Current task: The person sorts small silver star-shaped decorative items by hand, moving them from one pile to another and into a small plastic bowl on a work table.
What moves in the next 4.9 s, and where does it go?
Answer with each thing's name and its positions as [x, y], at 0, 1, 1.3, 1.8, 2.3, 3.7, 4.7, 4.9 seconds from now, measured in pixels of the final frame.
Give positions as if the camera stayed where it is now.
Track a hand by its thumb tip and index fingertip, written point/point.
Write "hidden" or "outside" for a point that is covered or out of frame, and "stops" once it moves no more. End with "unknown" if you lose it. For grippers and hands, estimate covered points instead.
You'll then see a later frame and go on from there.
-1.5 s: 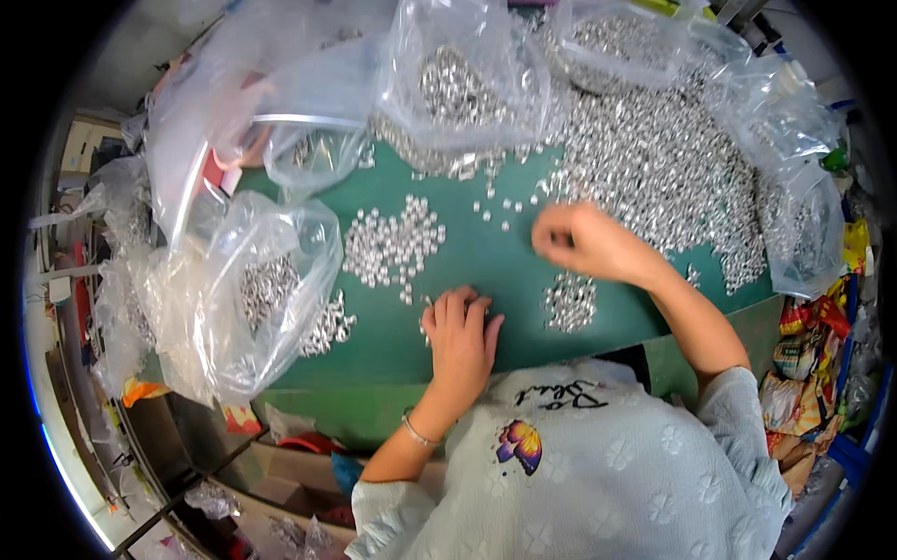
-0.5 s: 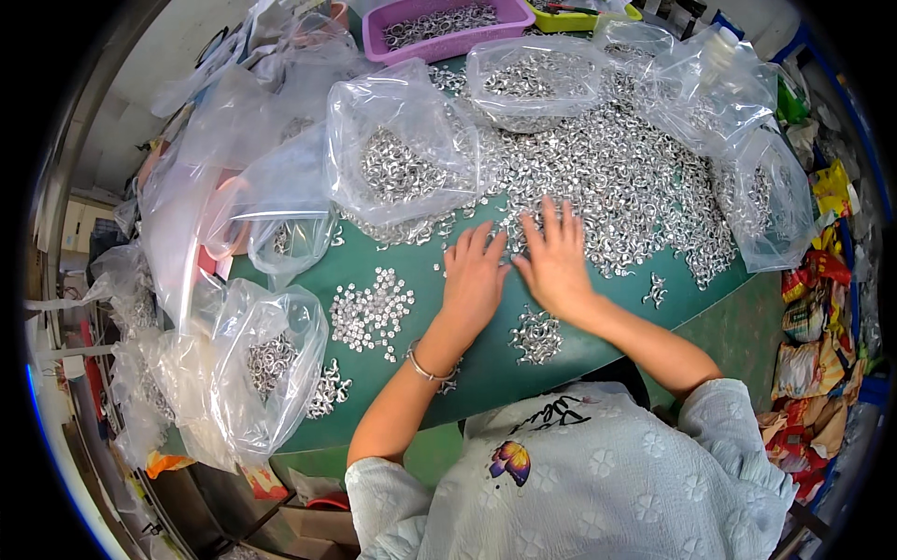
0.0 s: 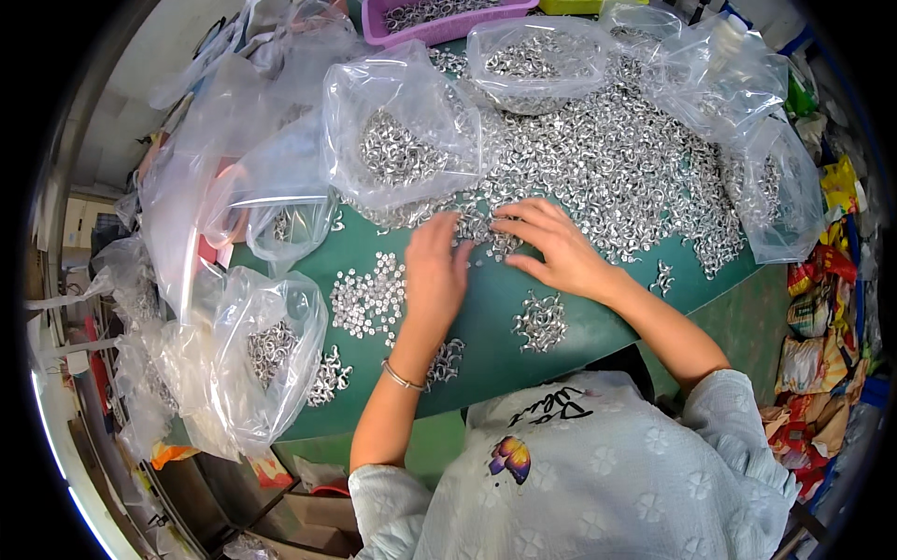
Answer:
left hand: [462, 244]/[455, 217] [433, 225]/[431, 205] [423, 218]/[427, 198] [440, 298]/[441, 278] [465, 339]/[473, 316] [488, 337]/[487, 320] [489, 312]/[497, 277] [484, 315]/[490, 282]
right hand: [510, 263]/[492, 238] [532, 196]/[526, 186] [505, 232]/[503, 222] [481, 308]/[474, 294] [483, 255]/[478, 243] [506, 230]/[505, 222] [518, 271]/[510, 255] [515, 262]/[512, 250]

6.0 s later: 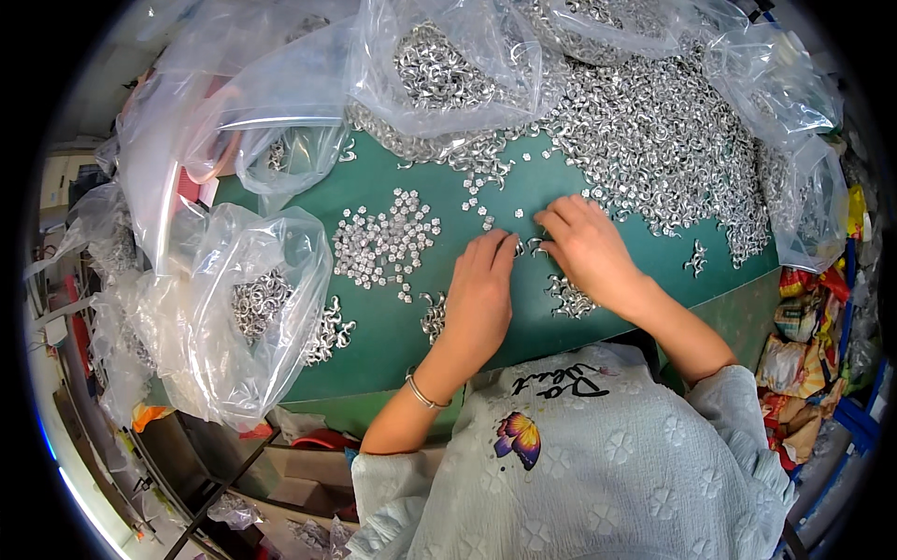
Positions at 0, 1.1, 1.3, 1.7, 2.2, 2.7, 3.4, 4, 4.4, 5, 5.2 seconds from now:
small curved silver piece: hidden hidden hidden hidden hidden hidden [540, 175] [522, 206] [419, 285] hidden hidden
left hand: [502, 270]/[512, 237] [503, 297]/[502, 260] [509, 302]/[511, 274] [475, 246]/[475, 212] [472, 228]/[476, 210] [461, 216]/[465, 200] [495, 223]/[505, 206] [462, 218]/[470, 190] [418, 290]/[413, 277] [432, 260]/[424, 241] [471, 217]/[465, 198]
right hand: [548, 245]/[541, 229] [518, 235]/[506, 217] [498, 231]/[484, 215] [522, 220]/[517, 206] [536, 199]/[533, 188] [531, 180]/[523, 169] [548, 177]/[549, 167] [531, 210]/[530, 201] [464, 266]/[455, 252] [515, 215]/[511, 197] [510, 222]/[500, 205]

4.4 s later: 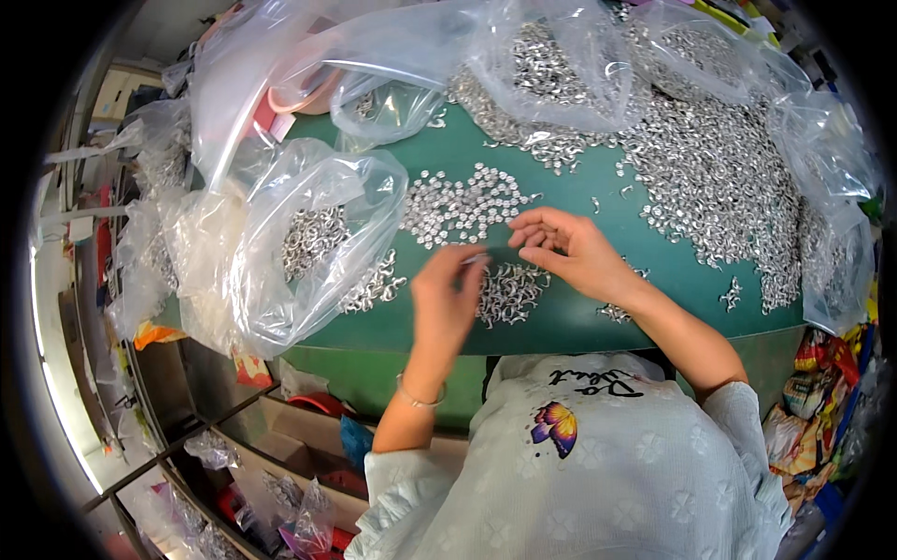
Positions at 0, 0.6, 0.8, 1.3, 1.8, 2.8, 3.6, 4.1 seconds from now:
left hand: [477, 262]/[476, 248] [495, 238]/[492, 218] [539, 208]/[538, 189] [541, 237]/[553, 217] [541, 253]/[558, 237] [522, 270]/[537, 250] [553, 222]/[558, 198] [547, 246]/[565, 221]
right hand: [527, 249]/[522, 234] [579, 216]/[579, 198] [574, 221]/[569, 203] [584, 236]/[586, 221] [568, 163]/[560, 136] [592, 222]/[586, 198] [589, 250]/[591, 238] [595, 245]/[593, 232]

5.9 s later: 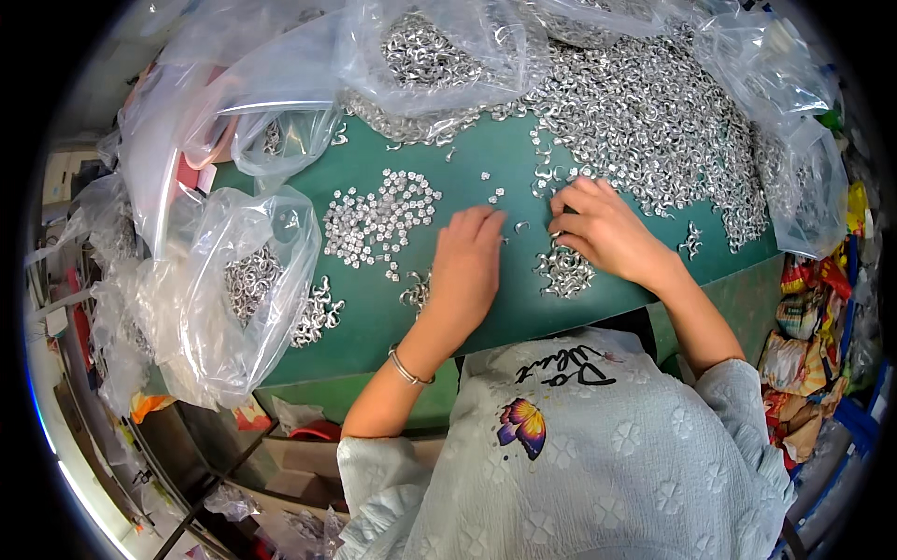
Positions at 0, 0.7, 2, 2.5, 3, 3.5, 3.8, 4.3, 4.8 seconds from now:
left hand: [492, 244]/[502, 215] [520, 251]/[533, 219] [476, 255]/[480, 233] [455, 256]/[456, 234] [494, 272]/[498, 253] [485, 269]/[486, 250] [484, 266]/[486, 249] [485, 256]/[485, 235] [488, 268]/[488, 249]
right hand: [564, 243]/[562, 236] [561, 210]/[561, 202] [564, 210]/[566, 201] [514, 225]/[513, 218] [550, 162]/[549, 153] [550, 163]/[553, 161] [557, 170]/[560, 170] [563, 177]/[563, 169] [551, 200]/[548, 193]

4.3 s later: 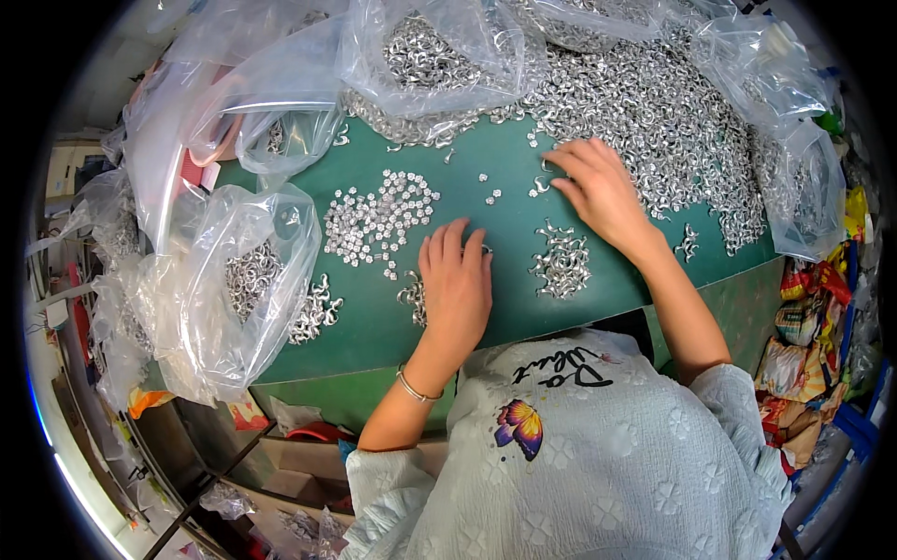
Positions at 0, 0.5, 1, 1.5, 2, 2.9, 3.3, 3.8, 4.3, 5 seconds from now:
small curved silver piece: hidden [536, 181] [537, 180] [495, 234] [347, 286] hidden hidden hidden hidden hidden
small silver flower piece: [482, 176] [482, 176] [482, 176] [482, 176] [482, 176] [472, 174] [425, 173] hidden hidden hidden
left hand: [483, 256]/[483, 236] [486, 268]/[486, 250] [498, 269]/[498, 248] [485, 268]/[475, 236] [350, 290]/[344, 274] [479, 279]/[476, 253] [476, 281]/[477, 257] [432, 216]/[433, 200] [463, 191]/[466, 168] [466, 196]/[470, 166]
right hand: [560, 180]/[561, 171] [549, 202]/[546, 194] [546, 191]/[541, 178] [508, 239]/[501, 218] [504, 221]/[499, 200] [493, 199]/[479, 172] [439, 213]/[428, 195] [482, 172]/[475, 160] [485, 166]/[496, 120] [540, 146]/[531, 129]

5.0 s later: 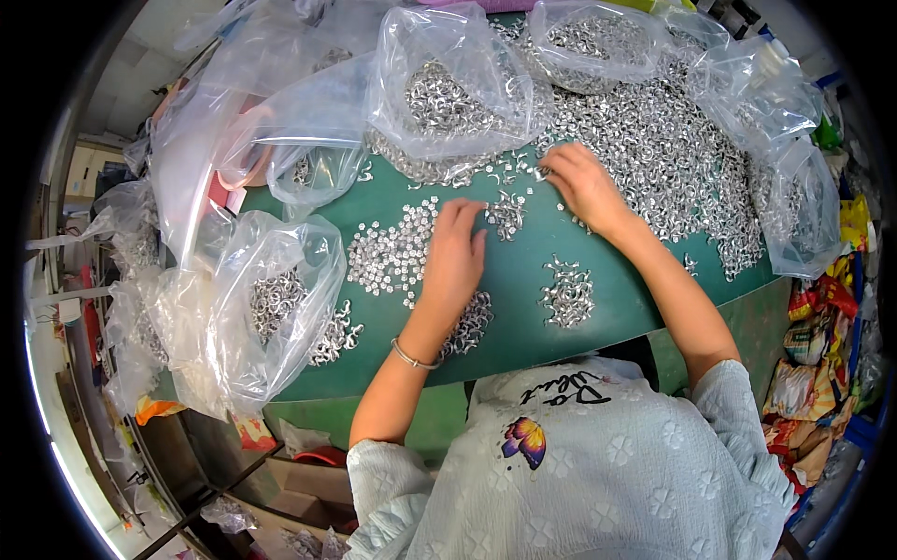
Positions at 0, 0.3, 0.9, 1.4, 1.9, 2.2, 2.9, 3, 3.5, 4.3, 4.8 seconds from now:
small silver metal piece: hidden hidden hidden hidden hidden hidden hidden hidden [491, 222] [513, 160] hidden
left hand: [479, 233]/[483, 205] [468, 226]/[471, 209] [499, 241]/[503, 213] [466, 224]/[469, 198] [475, 220]/[480, 204] [476, 222]/[473, 210] [475, 264]/[473, 249] [457, 260]/[457, 246] [460, 266]/[455, 250] [467, 234]/[465, 213] [467, 235]/[469, 223]
right hand: [547, 186]/[539, 170] [521, 229]/[513, 210] [526, 226]/[517, 207] [528, 220]/[522, 207] [541, 209]/[538, 198] [550, 207]/[549, 199] [513, 230]/[516, 223] [517, 232]/[517, 223] [501, 229]/[498, 220] [520, 151]/[518, 141] [558, 150]/[550, 128]

